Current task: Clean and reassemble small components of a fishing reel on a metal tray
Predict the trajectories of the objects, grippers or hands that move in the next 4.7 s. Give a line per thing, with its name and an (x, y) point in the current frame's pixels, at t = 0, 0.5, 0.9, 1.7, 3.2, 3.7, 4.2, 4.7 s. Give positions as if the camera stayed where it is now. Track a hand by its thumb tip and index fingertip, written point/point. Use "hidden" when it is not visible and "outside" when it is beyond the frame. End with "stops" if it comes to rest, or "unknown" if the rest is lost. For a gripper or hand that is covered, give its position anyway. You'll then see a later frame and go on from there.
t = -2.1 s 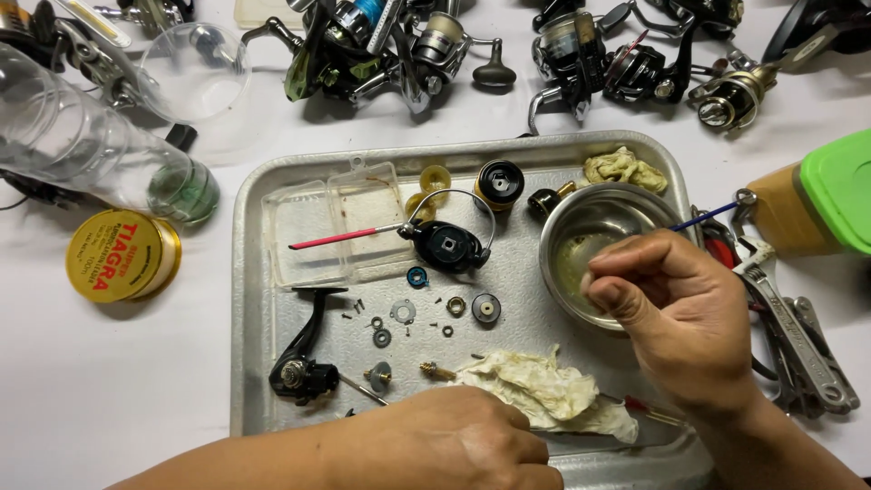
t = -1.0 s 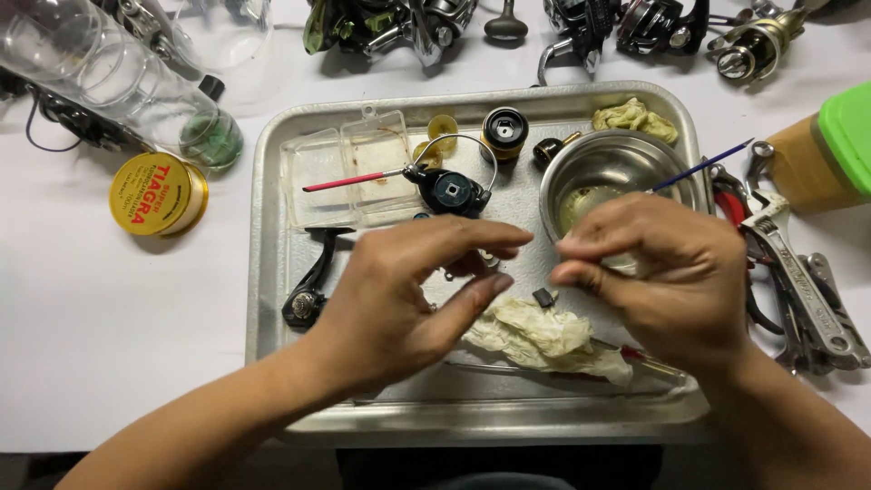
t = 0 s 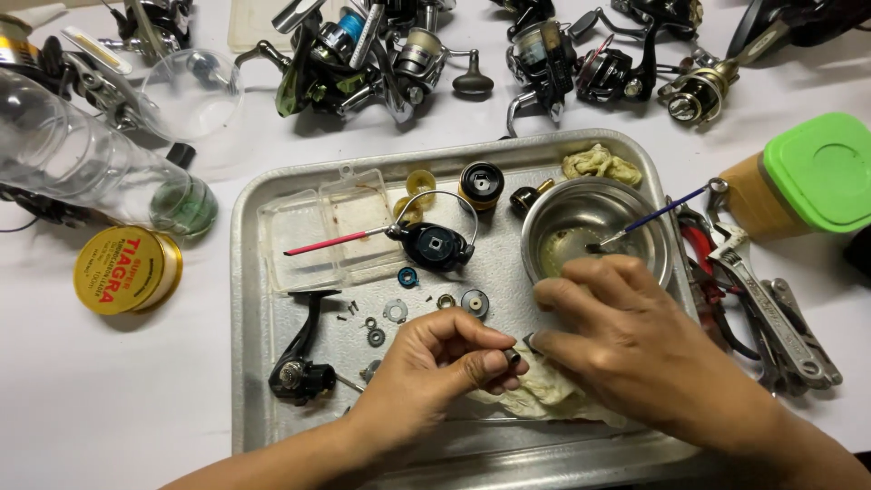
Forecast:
small dark metal sleeve: (510, 357) (505, 348) (503, 344) (507, 358) (534, 319) (544, 312) (537, 319) (532, 320)
left hand: (504, 360)/(504, 352) (494, 345)/(501, 342) (494, 346)/(490, 340) (505, 363)/(508, 357) (396, 374)/(405, 375) (494, 342)/(485, 323) (510, 341)/(503, 325) (508, 345)/(485, 328)
right hand: (548, 354)/(550, 346) (541, 351)/(551, 350) (531, 372)/(551, 370) (521, 366)/(520, 352) (543, 328)/(537, 307) (550, 322)/(542, 304) (541, 327)/(529, 312) (541, 332)/(530, 315)

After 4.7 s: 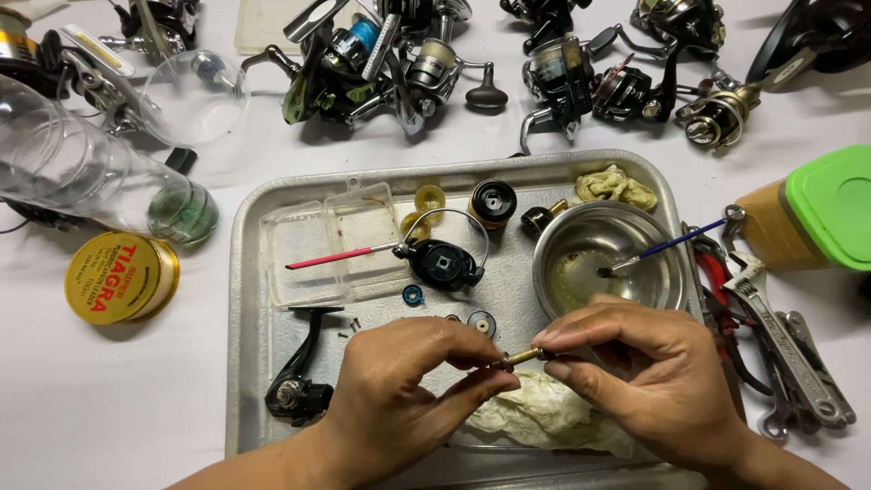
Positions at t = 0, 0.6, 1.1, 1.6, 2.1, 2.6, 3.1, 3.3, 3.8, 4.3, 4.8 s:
small dark metal sleeve: (546, 354) (544, 353) (547, 356) (550, 352) (546, 354) (585, 332) (559, 349) (557, 351) (536, 370) (527, 374) (528, 372)
left hand: (523, 385)/(498, 366) (517, 377)/(494, 353) (519, 389)/(503, 353) (518, 388)/(497, 369) (507, 374)/(495, 362) (494, 351)/(482, 348) (507, 372)/(491, 365) (508, 377)/(493, 369) (513, 388)/(496, 381) (519, 390)/(501, 373) (523, 395)/(519, 368)
right hand: (554, 367)/(544, 349) (548, 364)/(548, 334) (549, 370)/(548, 345) (552, 363)/(548, 340) (548, 365)/(545, 346) (587, 342)/(580, 323) (566, 361)/(562, 339) (562, 366)/(557, 345) (542, 379)/(543, 360) (530, 385)/(531, 362) (536, 376)/(536, 349)

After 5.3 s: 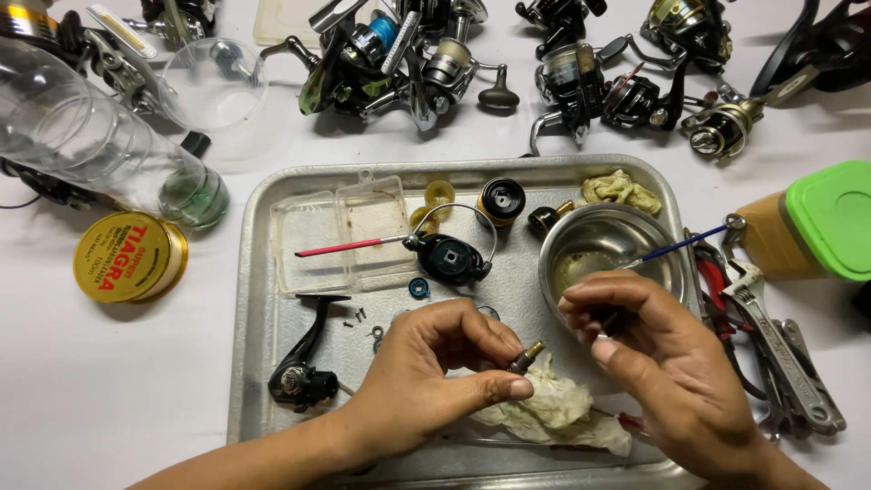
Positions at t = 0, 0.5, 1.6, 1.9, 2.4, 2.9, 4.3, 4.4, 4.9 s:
small dark metal sleeve: (523, 362) (515, 355) (493, 346) (477, 334) (487, 335) (520, 368) (528, 368) (528, 374) hidden
brass pinion gear shaft: (529, 355) (521, 348) (497, 349) (482, 338) (486, 332) (512, 367) (524, 363) (526, 368) (526, 376)
small dark sandpaper scrap: (612, 321) hidden (552, 350) (554, 349) (555, 352) (565, 353) (534, 367) (535, 376) (533, 380)
left hand: (528, 394)/(506, 363) (528, 386)/(520, 348) (523, 371)/(502, 346) (501, 353)/(502, 326) (501, 358)/(505, 303) (531, 386)/(516, 363) (522, 363)/(527, 356) (521, 366)/(526, 360) (517, 371)/(528, 366)
right hand: (596, 346)/(570, 298) (592, 355)/(580, 344) (560, 364)/(566, 354) (561, 369)/(574, 366) (559, 369)/(568, 353) (577, 355)/(580, 348) (534, 387)/(550, 378) (534, 394)/(550, 384) (533, 399)/(550, 391)

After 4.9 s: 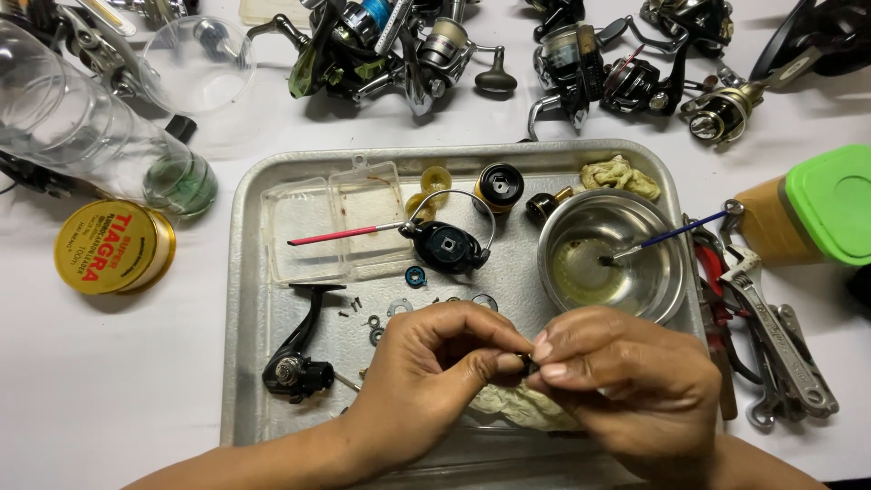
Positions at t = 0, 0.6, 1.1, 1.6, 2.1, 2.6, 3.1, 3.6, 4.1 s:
small dark metal sleeve: hidden hidden (530, 360) (528, 355) (527, 354) (529, 360) (528, 356) (527, 351) (520, 342)
brass pinion gear shaft: (524, 362) (530, 368) (527, 351) (524, 347) (524, 349) (528, 356) (526, 365) (523, 346) (516, 336)
small dark sandpaper scrap: (532, 366) (534, 371) (567, 321) (567, 319) (534, 359) (536, 361) (533, 369) (547, 335) (555, 323)
left hand: (515, 357)/(526, 352) (519, 357)/(531, 355) (517, 342)/(526, 336) (514, 338)/(522, 332) (519, 349)/(524, 341) (520, 355)/(524, 353) (521, 358)/(526, 356) (514, 339)/(522, 330) (511, 333)/(516, 320)
right hand: (532, 386)/(549, 377) (536, 395)/(558, 387) (572, 344)/(598, 337) (576, 338)/(599, 331) (538, 380)/(565, 374) (540, 396)/(560, 391) (538, 387)/(560, 379) (566, 338)/(572, 330) (567, 331)/(581, 318)

